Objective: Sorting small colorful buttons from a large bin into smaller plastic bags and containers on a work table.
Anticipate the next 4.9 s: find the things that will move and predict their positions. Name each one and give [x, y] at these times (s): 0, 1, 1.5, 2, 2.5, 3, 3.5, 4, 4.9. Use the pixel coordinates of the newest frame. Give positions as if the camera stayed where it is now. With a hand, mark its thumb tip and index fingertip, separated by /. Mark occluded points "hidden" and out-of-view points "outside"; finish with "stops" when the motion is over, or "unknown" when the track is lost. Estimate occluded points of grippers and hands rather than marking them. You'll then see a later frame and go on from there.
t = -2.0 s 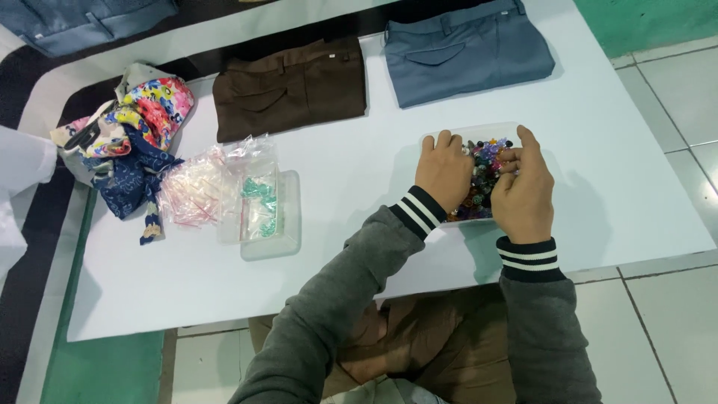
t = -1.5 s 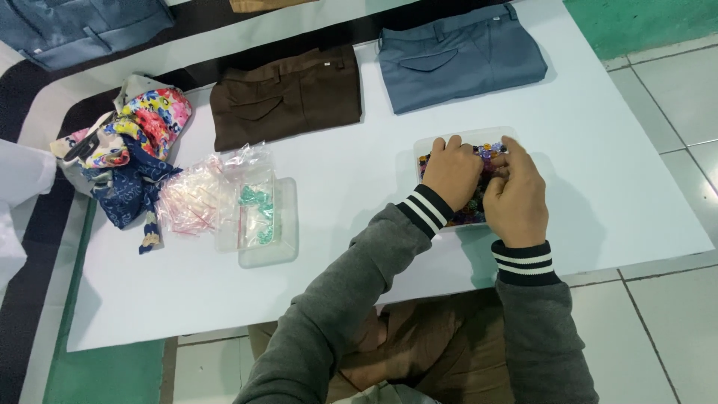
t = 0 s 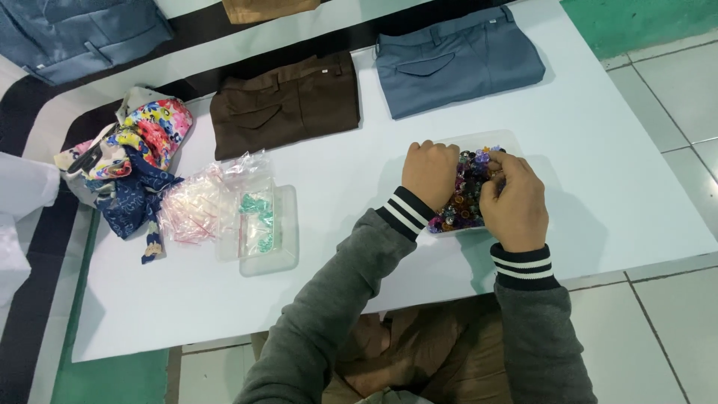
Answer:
left hand: [446, 169]/[446, 165] [462, 168]/[461, 172] [459, 172]/[460, 165] [458, 182]/[462, 166] [462, 168]/[462, 171] [448, 181]/[459, 168] [462, 174]/[470, 157] [466, 176]/[471, 172] [423, 190]/[440, 176]
right hand: [499, 178]/[490, 155] [495, 179]/[487, 159] [495, 179]/[487, 159] [477, 187]/[471, 168] [493, 178]/[485, 158] [484, 194]/[474, 162] [467, 188]/[473, 160] [466, 188]/[470, 178] [482, 193]/[468, 157]

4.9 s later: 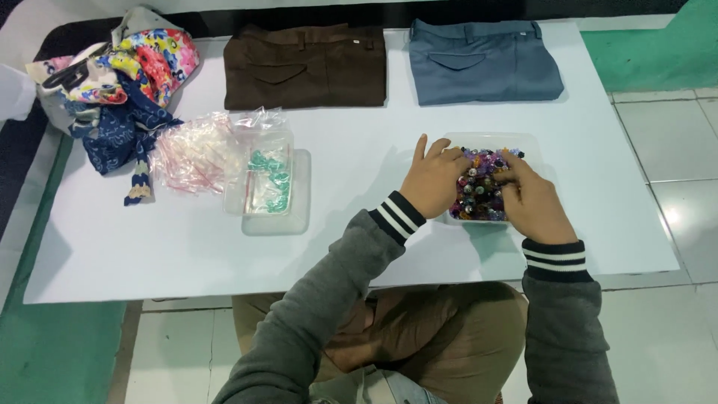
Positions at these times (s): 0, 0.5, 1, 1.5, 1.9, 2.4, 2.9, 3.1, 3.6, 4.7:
small teal button: hidden hidden hidden hidden hidden [454, 159] [417, 165] [416, 167] [417, 175] [413, 186]
left hand: [449, 176]/[466, 166] [430, 181]/[456, 158] [445, 183]/[459, 174] [473, 189]/[472, 193] [462, 171]/[473, 164] [451, 166]/[465, 148] [417, 168]/[425, 154] [415, 172]/[424, 158] [419, 179]/[427, 166] [415, 188]/[422, 176]
right hand: [512, 186]/[501, 151] [464, 202]/[469, 155] [522, 183]/[519, 150] [512, 183]/[507, 165] [499, 190]/[495, 171] [490, 182]/[484, 167] [465, 178]/[463, 163] [466, 180]/[465, 165] [468, 178]/[465, 172] [469, 186]/[467, 178]

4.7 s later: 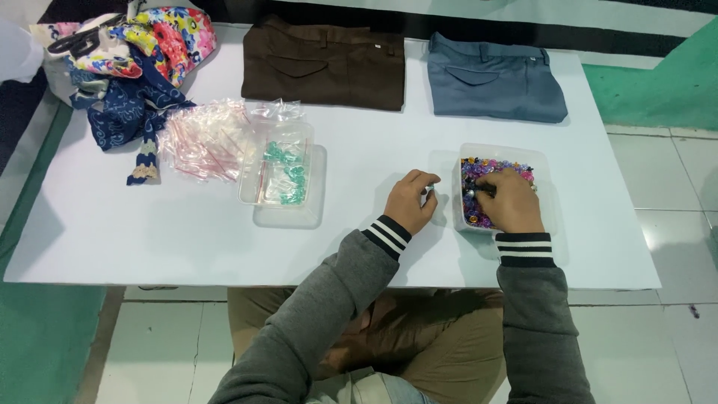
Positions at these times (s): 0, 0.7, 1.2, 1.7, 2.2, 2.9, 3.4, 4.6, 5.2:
small teal button: [430, 189] [399, 174] [371, 155] stops
small teal button: hidden [417, 188] [377, 154] stops
left hand: [430, 191]/[439, 180] [397, 179]/[405, 169] [365, 163]/[368, 151] [370, 160]/[372, 150] [370, 160]/[371, 153] [383, 197]/[365, 170] [421, 273]/[400, 235] [486, 181]/[490, 178] [486, 167]/[487, 164]
right hand: [480, 194]/[478, 186] [413, 191]/[415, 185] [379, 159]/[381, 154] [379, 157]/[380, 150] [381, 158]/[381, 153] [396, 191]/[404, 175] [427, 259]/[427, 241] [507, 195]/[507, 182] [530, 183]/[529, 161]

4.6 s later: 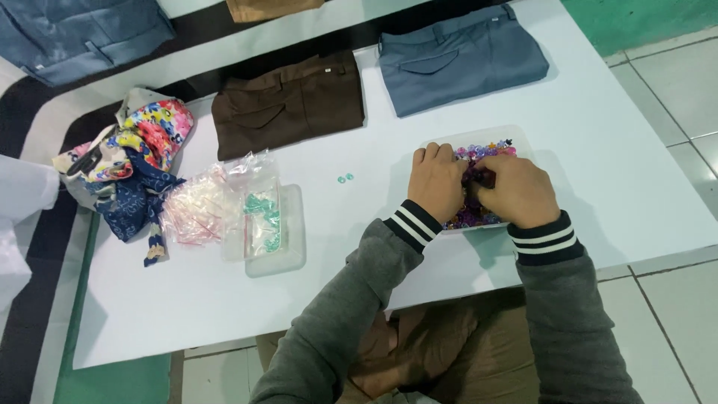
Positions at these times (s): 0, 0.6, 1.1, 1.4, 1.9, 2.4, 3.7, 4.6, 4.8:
left hand: [454, 177]/[458, 173] [443, 166]/[444, 162] [442, 171]/[446, 171] [442, 173]/[449, 176] [438, 178]/[447, 173] [439, 174]/[448, 178] [434, 183]/[443, 179] [441, 179]/[442, 168] [445, 175]/[446, 172]
right hand: [477, 187]/[476, 172] [500, 167]/[495, 142] [487, 175]/[474, 148] [490, 167]/[470, 143] [492, 167]/[471, 139] [487, 169]/[480, 144] [474, 176]/[466, 163] [484, 164]/[484, 158] [469, 175]/[468, 160]

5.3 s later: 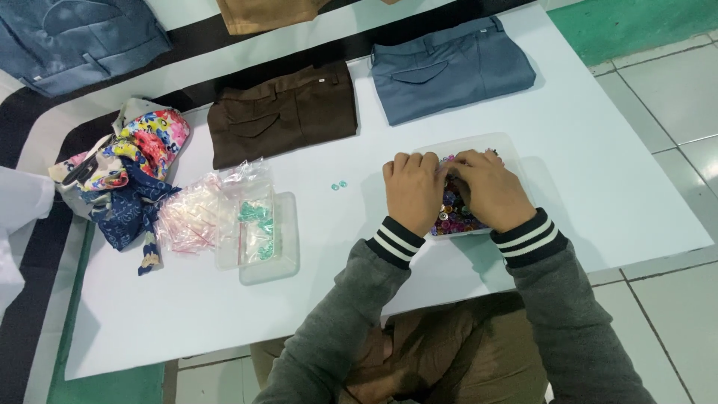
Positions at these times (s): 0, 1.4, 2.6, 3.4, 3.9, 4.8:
left hand: [445, 172]/[433, 172] [460, 169]/[465, 154] [431, 171]/[437, 162] [432, 173]/[436, 163] [436, 176]/[441, 166] [367, 200]/[366, 192]
right hand: [457, 182]/[449, 171] [471, 156]/[463, 167] [467, 177]/[460, 170] [469, 187]/[461, 174] [459, 178]/[454, 168] [442, 175]/[445, 171]

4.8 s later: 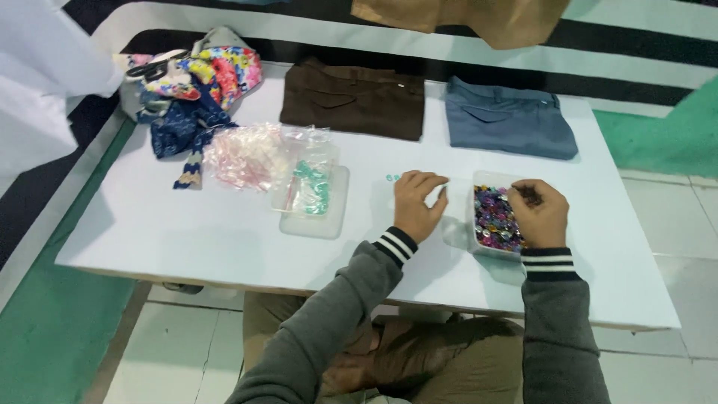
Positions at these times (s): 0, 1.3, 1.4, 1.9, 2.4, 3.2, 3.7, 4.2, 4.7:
small teal button: [445, 184] [389, 186] [389, 185] [388, 185] [390, 184] [398, 184] stops
left hand: [443, 189]/[448, 181] [387, 191]/[386, 186] [388, 190]/[386, 187] [385, 188]/[381, 180] [386, 189]/[385, 181] [406, 241]/[387, 213] [438, 299]/[436, 264] [469, 247]/[487, 230] [473, 241]/[481, 230]
right hand: [512, 191]/[514, 189] [400, 188]/[401, 186] [398, 187]/[400, 186] [397, 188]/[401, 182] [395, 188]/[399, 182] [407, 230]/[412, 215] [453, 283]/[450, 266] [492, 239]/[491, 258] [492, 231]/[489, 250]

